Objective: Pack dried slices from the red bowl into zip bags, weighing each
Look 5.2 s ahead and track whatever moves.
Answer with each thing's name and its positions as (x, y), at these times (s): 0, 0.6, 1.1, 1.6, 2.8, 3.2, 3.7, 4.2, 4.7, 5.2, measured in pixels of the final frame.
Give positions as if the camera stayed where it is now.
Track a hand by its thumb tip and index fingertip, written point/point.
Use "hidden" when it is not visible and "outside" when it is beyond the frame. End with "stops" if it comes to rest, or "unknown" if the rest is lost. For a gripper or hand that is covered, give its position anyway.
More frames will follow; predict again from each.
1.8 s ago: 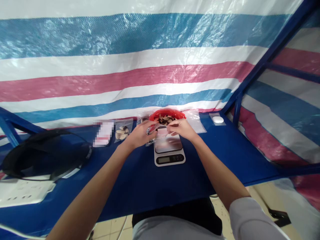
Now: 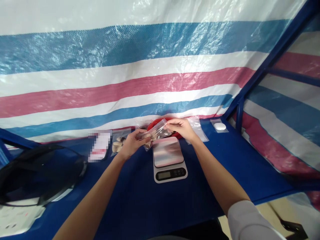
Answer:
clear zip bag with dried slices: (155, 133) (155, 121) (151, 122) (154, 120) (156, 117) (157, 116) (156, 117) (156, 115) (158, 115) (160, 116)
left hand: (153, 138)/(148, 134) (149, 123)/(148, 121) (146, 120)/(147, 117) (151, 119)/(147, 109) (150, 113)/(148, 115) (152, 111)/(151, 113) (151, 113)/(149, 115) (150, 109)/(149, 112) (152, 110)/(151, 112) (154, 108)/(152, 110)
right hand: (166, 127)/(165, 126) (165, 113)/(163, 113) (160, 121)/(159, 121) (162, 122)/(161, 123) (166, 119)/(163, 120) (169, 117)/(164, 116) (166, 121)/(164, 123) (166, 118)/(163, 117) (167, 118)/(165, 118) (170, 117)/(167, 118)

